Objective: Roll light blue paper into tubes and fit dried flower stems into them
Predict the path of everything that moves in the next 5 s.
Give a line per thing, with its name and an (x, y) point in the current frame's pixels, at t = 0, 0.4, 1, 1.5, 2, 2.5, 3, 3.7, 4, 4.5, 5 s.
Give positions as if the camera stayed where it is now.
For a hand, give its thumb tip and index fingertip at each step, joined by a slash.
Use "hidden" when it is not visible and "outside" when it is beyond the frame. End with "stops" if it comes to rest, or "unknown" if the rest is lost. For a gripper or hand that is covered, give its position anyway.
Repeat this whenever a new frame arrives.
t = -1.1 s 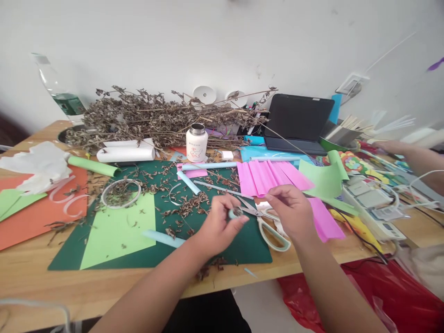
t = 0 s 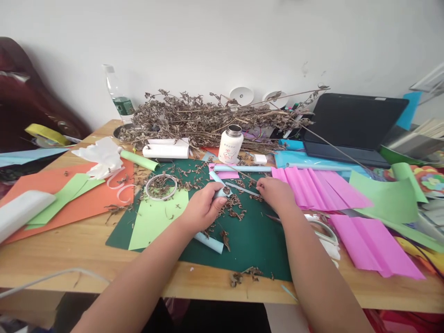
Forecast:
light blue paper tube: (222, 193) (223, 195) (232, 202) (232, 203) (234, 206) (234, 206) (234, 206) (234, 206) (236, 206) (227, 195) (232, 196)
small dried flower sprig: (255, 184) (256, 184) (239, 194) (238, 196) (240, 202) (240, 203) (241, 204) (240, 204) hidden hidden hidden
left hand: (223, 198)/(223, 192) (227, 200)/(228, 195) (234, 207)/(234, 204) (235, 208)/(234, 204) (236, 211)/(237, 208) (235, 211)/(235, 206) (236, 212)/(235, 206) (237, 213)/(233, 206) (238, 214)/(231, 208) (230, 200)/(227, 193) (232, 201)/(228, 193)
right hand: (260, 187)/(258, 190) (260, 179)/(257, 181) (243, 200)/(240, 203) (243, 202)/(239, 203) (243, 206)/(240, 206) (246, 203)/(241, 203) (246, 207)/(241, 207) (242, 203)/(240, 201) (241, 201)/(240, 204) (233, 212)/(230, 188) (239, 200)/(234, 190)

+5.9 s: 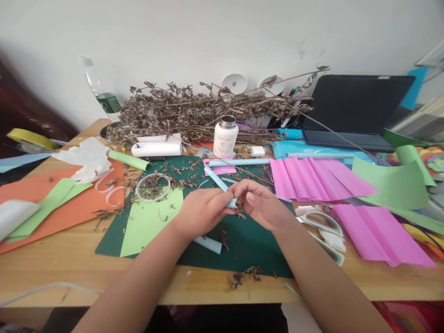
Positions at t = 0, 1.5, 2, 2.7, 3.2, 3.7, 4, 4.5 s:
light blue paper tube: (232, 203) (233, 211) (232, 210) (232, 210) (210, 197) (210, 197) (215, 205) (221, 205)
long translucent stick: (232, 181) (232, 181) (232, 181) (232, 181) (251, 187) (254, 170) (273, 149) (394, 121)
left hand: (235, 212)/(230, 201) (234, 217)/(233, 211) (234, 217)/(233, 212) (234, 216)/(232, 212) (208, 192)/(213, 186) (210, 191)/(211, 186) (219, 202)/(218, 195) (226, 211)/(225, 204)
right hand: (246, 196)/(239, 198) (239, 215)/(243, 208) (236, 208)/(240, 205) (237, 211)/(240, 206) (252, 188)/(257, 188) (258, 176)/(259, 178) (274, 159)/(269, 159) (344, 124)/(351, 132)

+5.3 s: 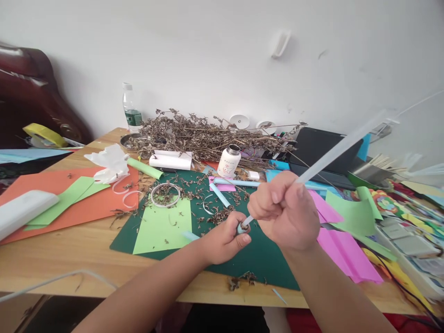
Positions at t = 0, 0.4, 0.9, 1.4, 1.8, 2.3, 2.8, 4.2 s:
light blue paper tube: (241, 228) (249, 232) (249, 227) (247, 228) (247, 230) (249, 231) stops
long translucent stick: (316, 169) (341, 186) (351, 185) (342, 193) (332, 191) (345, 204) (349, 203) (343, 205)
left hand: (248, 237)/(248, 230) (250, 232)/(255, 241) (249, 225)/(251, 236) (253, 234)/(252, 237) (252, 236)/(254, 237) (252, 235)/(252, 237) (253, 236)/(253, 238) (254, 238)/(254, 239)
right hand: (293, 185)/(279, 205) (328, 199)/(306, 221) (338, 193)/(313, 217) (313, 209)/(295, 230) (315, 202)/(297, 225) (344, 205)/(319, 231) (346, 201)/(321, 228) (349, 204)/(324, 227)

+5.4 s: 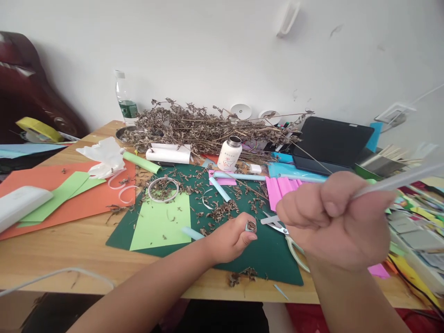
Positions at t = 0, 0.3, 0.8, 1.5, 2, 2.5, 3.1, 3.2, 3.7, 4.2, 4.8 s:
light blue paper tube: (249, 228) (248, 229) (250, 229) (250, 230) (248, 229) (250, 230) (250, 230) (248, 230) (231, 224) (227, 258) (222, 284)
long translucent stick: (368, 190) (332, 194) (368, 204) (342, 203) (331, 202) (372, 207) (323, 216) (319, 217) (252, 223) (257, 228) (257, 228)
left hand: (254, 234)/(253, 234) (255, 235)/(256, 232) (255, 236)/(255, 232) (256, 238)/(256, 234) (254, 237)/(257, 231) (255, 236)/(258, 233) (256, 236)/(254, 236) (254, 238)/(255, 237) (230, 202)/(229, 219) (202, 212)/(215, 226) (212, 234)/(208, 231)
right hand: (388, 192)/(346, 225) (328, 196)/(308, 225) (363, 205)/(329, 232) (342, 207)/(312, 232) (319, 207)/(299, 231) (361, 210)/(328, 237) unknown

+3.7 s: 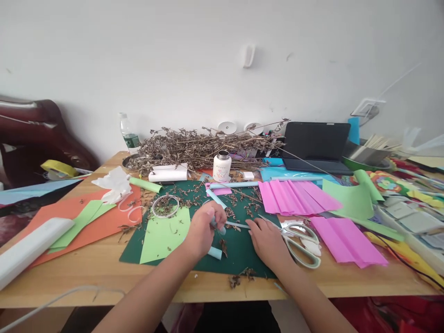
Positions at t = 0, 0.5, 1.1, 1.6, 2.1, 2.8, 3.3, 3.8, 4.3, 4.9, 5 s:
light blue paper tube: (218, 226) (220, 257) (218, 279) (213, 271) (208, 269) (215, 305) (216, 293) (217, 281) (208, 300) (201, 285) (197, 277)
left hand: (215, 208)/(217, 222) (195, 219)/(207, 230) (207, 239)/(206, 237) (197, 238)/(192, 241) (191, 244)/(183, 245) (210, 324)/(233, 311) (195, 300)/(191, 329) (235, 288)/(225, 292) (220, 287)/(210, 309) (219, 276)/(206, 296) (215, 267)/(204, 288)
right hand: (253, 230)/(247, 222) (230, 287)/(227, 252) outside/(218, 284) (232, 311)/(218, 275) (240, 304)/(220, 268) (219, 307)/(214, 317) (306, 243)/(302, 230) (292, 228)/(290, 216) (252, 209)/(248, 206) (252, 212)/(250, 215) (253, 212)/(250, 215)

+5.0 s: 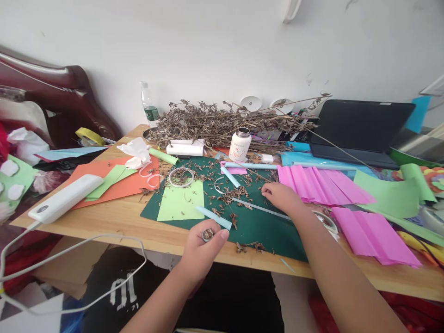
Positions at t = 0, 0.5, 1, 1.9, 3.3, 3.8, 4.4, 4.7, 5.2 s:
light blue paper tube: (207, 236) (225, 219) (239, 215) (236, 214) (237, 215) (237, 217) (238, 220) (235, 220) (240, 229)
small dried flower sprig: (265, 192) (263, 185) (240, 206) (226, 204) (227, 203) (228, 204) (228, 206) (222, 208) hidden
left hand: (225, 230)/(213, 246) (241, 215)/(231, 227) (251, 213)/(245, 222) (231, 207)/(245, 226) (239, 210)/(246, 222) (244, 219)/(240, 231) (241, 222)/(244, 230) (239, 224)/(242, 230) (240, 212)/(240, 230)
right hand: (266, 193)/(263, 196) (263, 181)/(261, 184) (247, 208)/(245, 209) (251, 226)/(239, 219) (244, 227)/(236, 222) (242, 216)/(229, 215) (245, 217)/(243, 222) (249, 224)/(239, 224) (253, 228)/(237, 226)

